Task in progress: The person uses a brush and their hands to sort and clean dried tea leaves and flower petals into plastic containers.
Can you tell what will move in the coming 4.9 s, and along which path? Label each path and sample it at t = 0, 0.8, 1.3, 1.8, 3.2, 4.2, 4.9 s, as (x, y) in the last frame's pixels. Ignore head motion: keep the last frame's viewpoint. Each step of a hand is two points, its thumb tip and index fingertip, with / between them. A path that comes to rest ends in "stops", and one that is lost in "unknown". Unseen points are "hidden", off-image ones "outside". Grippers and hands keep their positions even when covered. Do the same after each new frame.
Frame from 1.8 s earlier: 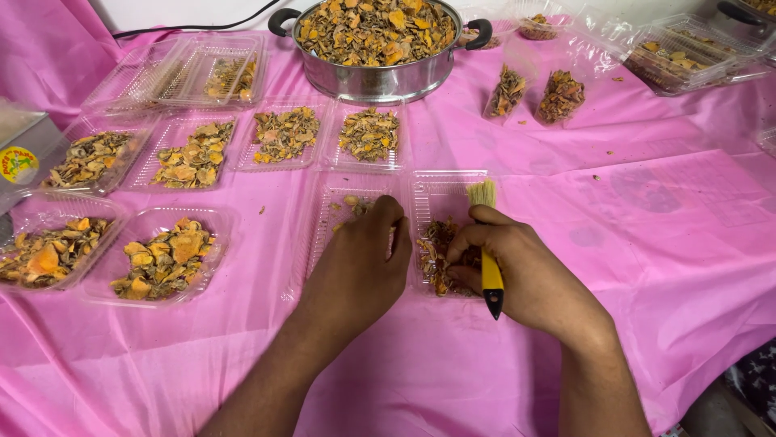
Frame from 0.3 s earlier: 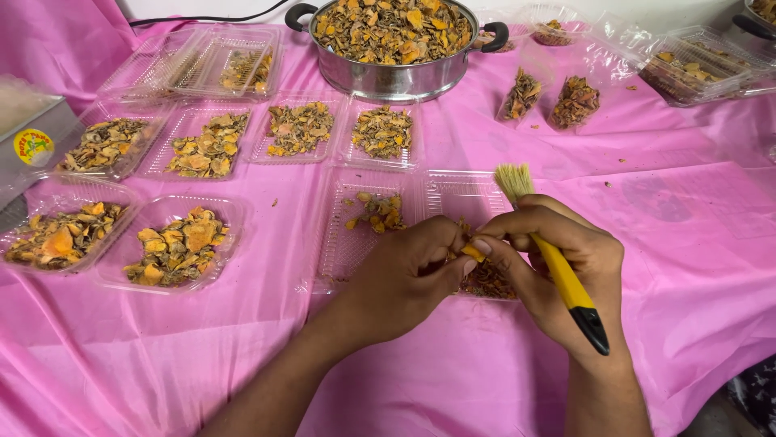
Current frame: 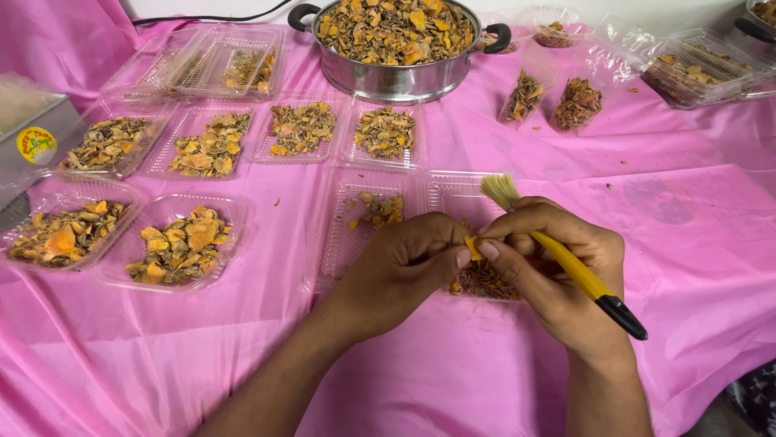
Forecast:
yellow-handled paintbrush: (560, 252) (571, 254) (591, 298) (565, 306) (520, 264) (528, 308) (512, 285)
flat orange dried slice: (473, 248) (449, 230) (444, 221) (443, 217) (458, 248) (429, 217) hidden
left hand: (467, 253)/(456, 270) (436, 252)/(421, 256) (433, 248)/(422, 251) (433, 243)/(419, 252) (449, 248)/(449, 261) (418, 232)/(413, 240) (381, 213)/(387, 233)
right hand: (481, 245)/(485, 239) (560, 218)/(500, 197) (533, 243)/(510, 265) (542, 259)/(522, 240) (466, 248)/(463, 247) (468, 292)/(462, 271) (462, 300)/(437, 285)

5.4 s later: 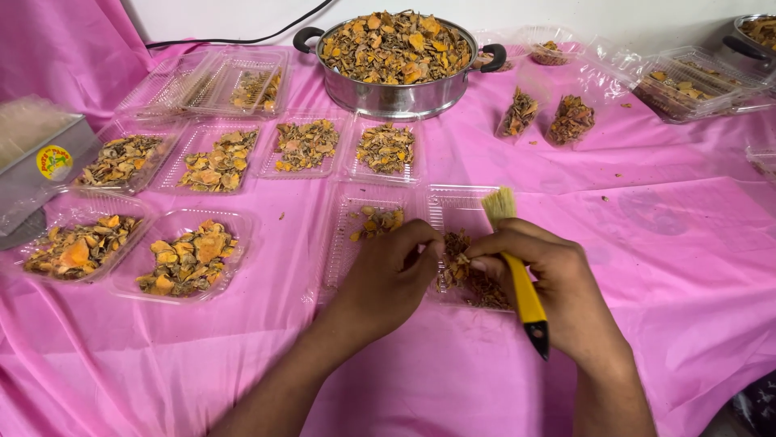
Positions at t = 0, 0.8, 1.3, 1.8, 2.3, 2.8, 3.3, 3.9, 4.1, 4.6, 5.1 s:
yellow-handled paintbrush: (518, 271) (536, 287) (526, 301) (538, 297) (543, 312) (517, 312) (550, 301) (548, 301) (537, 310) (523, 276) (507, 271)
orange-brown dried slice: hidden (453, 252) (437, 223) (440, 236) (441, 229) (433, 230) (437, 236) (438, 236) (439, 235) (439, 241) (454, 254)
left hand: (436, 250)/(435, 267) (444, 253)/(426, 271) (428, 232)/(431, 248) (428, 235)/(429, 251) (425, 237)/(430, 253) (422, 237)/(428, 255) (424, 235)/(415, 258) (426, 240)/(429, 253) (424, 238)/(427, 253) (425, 239)/(421, 259) (440, 258)/(432, 273)
right hand: (476, 260)/(467, 259) (471, 295)/(481, 264) (491, 283)/(472, 262) (508, 267)/(500, 240) (510, 285)/(486, 272) (482, 292)/(468, 271) (517, 279)/(511, 252) (514, 269)/(503, 250) (499, 290)/(480, 280) (490, 256)/(468, 244) (467, 259)/(456, 255)

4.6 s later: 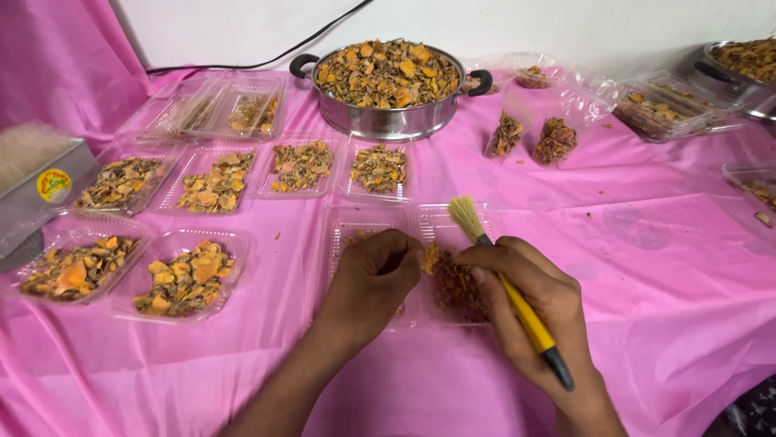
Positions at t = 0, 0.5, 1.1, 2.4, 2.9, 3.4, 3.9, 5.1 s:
yellow-handled paintbrush: (509, 290) (494, 286) (540, 319) (530, 263) (477, 266) (528, 254) (535, 262) (544, 318)
orange-brown dried slice: (430, 257) (445, 269) (432, 261) hidden hidden hidden hidden hidden
left hand: (417, 255)/(413, 274) (432, 273)/(424, 288) (421, 280)/(415, 277) (388, 247)/(399, 239) (515, 411)/(531, 358) (493, 207)/(484, 226) (456, 259)/(457, 242) (426, 257)/(442, 239)
right hand: (477, 271)/(457, 260) (457, 274)/(446, 270) (507, 297)/(535, 258) (536, 275)/(481, 248) (458, 295)/(431, 246) (496, 252)/(484, 243) (503, 239)/(482, 243) (500, 269)/(488, 274)

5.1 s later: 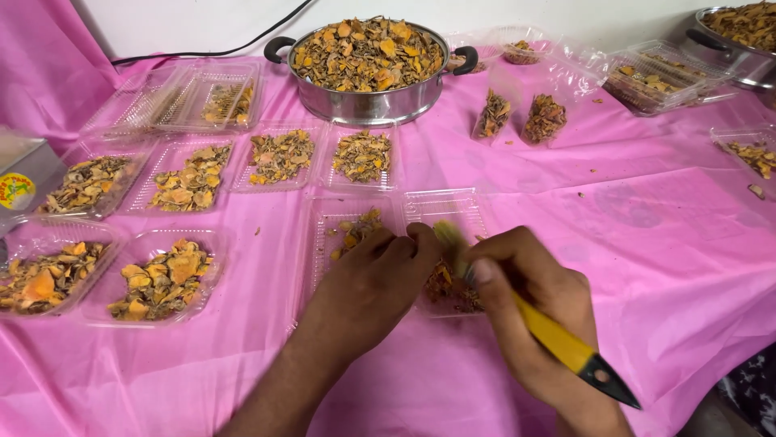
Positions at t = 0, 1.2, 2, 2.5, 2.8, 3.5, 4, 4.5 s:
yellow-handled paintbrush: (529, 316) (553, 292) (489, 331) (523, 289) (499, 277) (523, 282) (602, 302) (550, 344)
curled brown dried piece: hidden (441, 253) (420, 229) (440, 247) (445, 256) (458, 283) (437, 244) (434, 237)
left hand: (406, 253)/(422, 234) (431, 271)/(427, 271) (408, 239)/(407, 250) (428, 264)/(424, 265) (441, 276)/(437, 268) (440, 290)/(443, 288) (421, 272)/(418, 279) (421, 270)/(417, 280)
right hand: (481, 266)/(469, 271) (499, 262)/(525, 212) (461, 308)/(454, 278) (477, 248)/(461, 235) (451, 256)/(447, 260) (468, 269)/(458, 272) (576, 249)/(584, 226) (488, 300)/(471, 296)

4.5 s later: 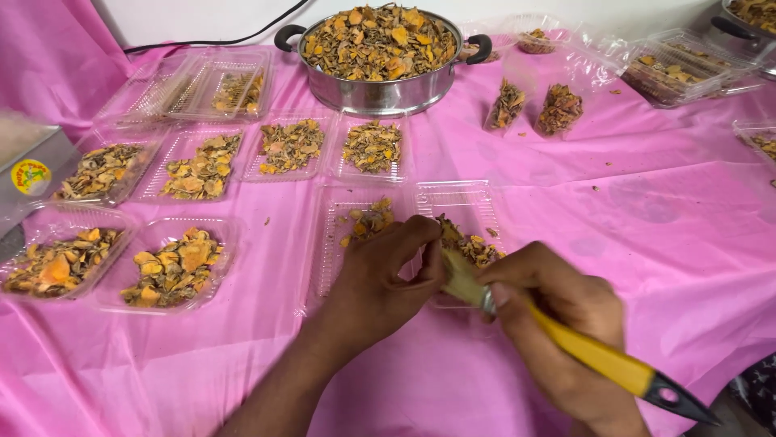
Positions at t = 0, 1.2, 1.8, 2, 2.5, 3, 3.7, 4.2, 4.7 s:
yellow-handled paintbrush: (563, 336) (616, 246) (530, 255) (521, 244) (505, 257) (510, 254) (486, 265) (490, 261) (463, 258)
left hand: (432, 260)/(427, 270) (374, 219)/(370, 239) (437, 301)/(425, 259) (426, 285)/(417, 253) (416, 263)/(401, 263) (419, 263)/(420, 261) (406, 270)/(420, 268) (410, 250)/(401, 263) (411, 243)/(405, 257)
right hand: (500, 291)/(483, 287) (569, 208)/(551, 201) (519, 277)/(474, 252) (498, 255)/(466, 227) (470, 267)/(449, 252) (471, 262)/(448, 246) (453, 273)/(437, 264) (452, 263)/(448, 270) (424, 266)/(439, 274)

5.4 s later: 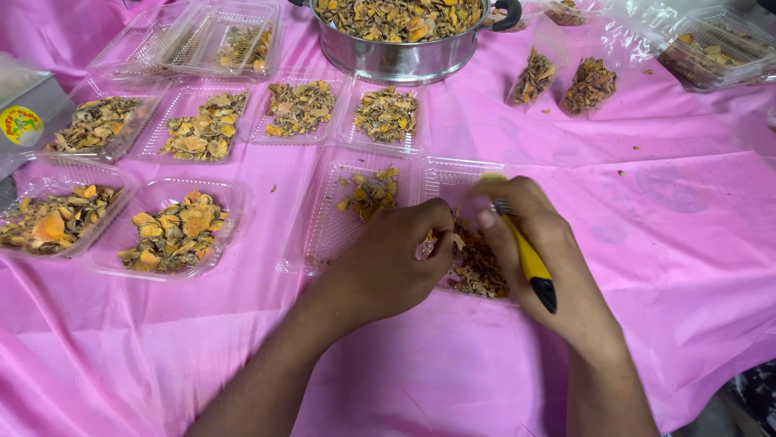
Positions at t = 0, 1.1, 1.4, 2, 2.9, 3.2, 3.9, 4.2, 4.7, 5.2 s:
yellow-handled paintbrush: (519, 243) (561, 249) (493, 251) (563, 296) (491, 263) (491, 259) (541, 287) (581, 292) (542, 311) (553, 267)
small tan dried piece: hidden (441, 206) (445, 223) (438, 216) hidden hidden hidden hidden hidden hidden
thin pale dried piece: hidden hidden hidden hidden hidden hidden (469, 248) (454, 227) (447, 209) hidden
left hand: (443, 249)/(439, 253) (428, 212)/(410, 224) (434, 214)/(421, 236) (421, 233)/(402, 232) (426, 219)/(419, 231) (457, 370)/(431, 370) (456, 250)/(473, 254) (449, 235)/(436, 254) (438, 220)/(433, 233) (397, 200)/(391, 218)
right hand: (485, 213)/(466, 197) (519, 208)/(499, 195) (453, 228)/(458, 217) (508, 278)/(549, 229) (462, 265)/(435, 253) (457, 260)/(442, 261) (485, 250)/(492, 236) (539, 267)/(589, 215) (499, 297)/(464, 274) (500, 277)/(480, 274)

